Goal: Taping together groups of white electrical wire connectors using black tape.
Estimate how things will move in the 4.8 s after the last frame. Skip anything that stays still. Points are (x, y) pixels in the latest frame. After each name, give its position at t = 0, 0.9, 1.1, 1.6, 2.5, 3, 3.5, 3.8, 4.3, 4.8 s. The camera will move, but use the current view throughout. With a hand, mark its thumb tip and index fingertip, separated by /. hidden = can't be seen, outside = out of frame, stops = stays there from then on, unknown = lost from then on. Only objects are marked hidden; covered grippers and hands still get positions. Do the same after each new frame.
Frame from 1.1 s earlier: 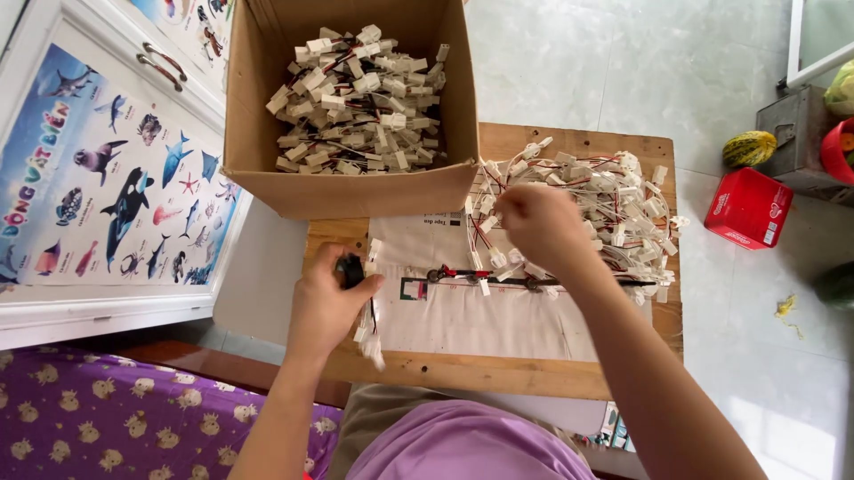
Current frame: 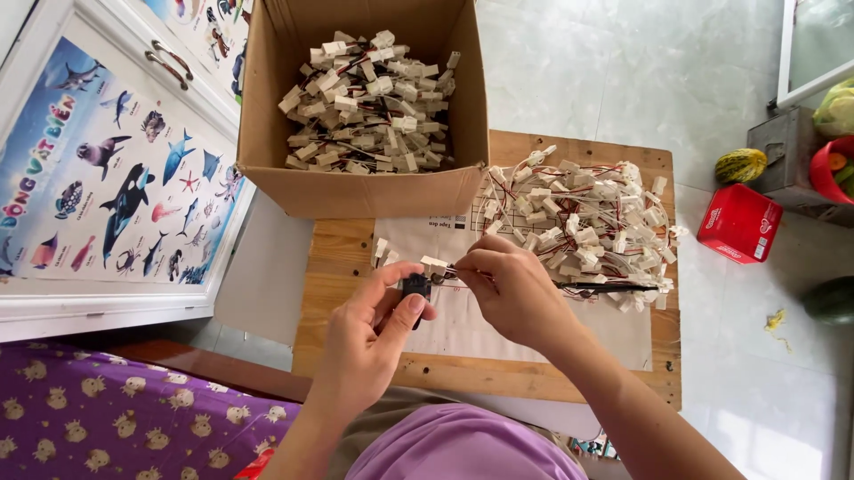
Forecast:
roll of black tape: (416, 289) (466, 292) (469, 294) (471, 293) (483, 285) (485, 297) (470, 323) (475, 324) (495, 304) (492, 301)
wire harness with white connectors: (451, 271) (474, 277) (476, 276) (480, 275) (474, 315) (477, 284) (486, 294) (489, 297) (537, 330) (543, 337)
left hand: (420, 297)/(421, 271) (468, 291)/(412, 227) (470, 280)/(415, 221) (430, 293)/(398, 249) (458, 310)/(461, 266) (472, 312)/(458, 275) (492, 317)/(485, 311) (492, 327)/(478, 252) (513, 332)/(475, 248) (508, 328)/(475, 250)
right hand: (462, 274)/(460, 271) (483, 289)/(477, 279) (482, 292)/(478, 286) (489, 278)/(490, 271) (506, 326)/(500, 334) (507, 306)/(498, 318) (499, 307)/(494, 289) (498, 311)/(492, 300) (531, 314)/(531, 307) (537, 329)/(540, 321)

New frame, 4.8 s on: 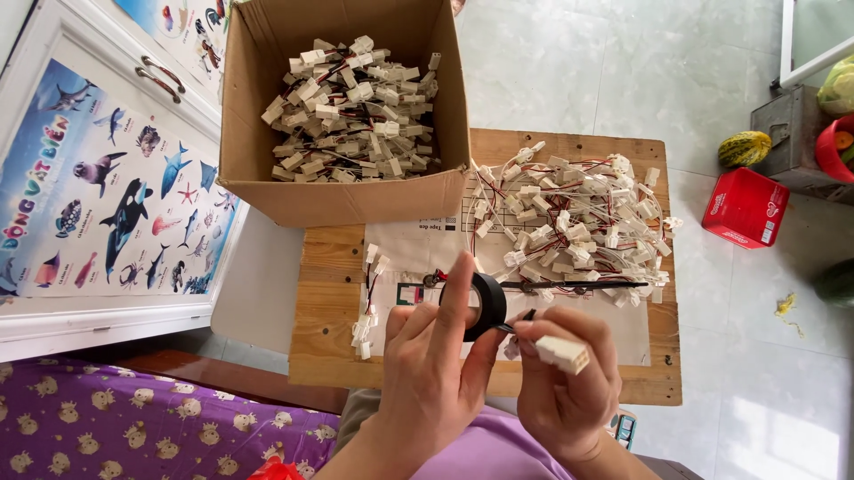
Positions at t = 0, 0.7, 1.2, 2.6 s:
roll of black tape: (476, 307) (473, 304) (498, 325) (514, 290)
wire harness with white connectors: (532, 340) (575, 337) (582, 325) (496, 297)
left hand: (495, 332)/(455, 256) (529, 333)/(511, 280) (532, 341)/(510, 269) (493, 320)/(453, 242)
right hand: (527, 332)/(528, 324) (555, 323)/(564, 321) (564, 315)/(567, 314) (521, 341)/(519, 334)

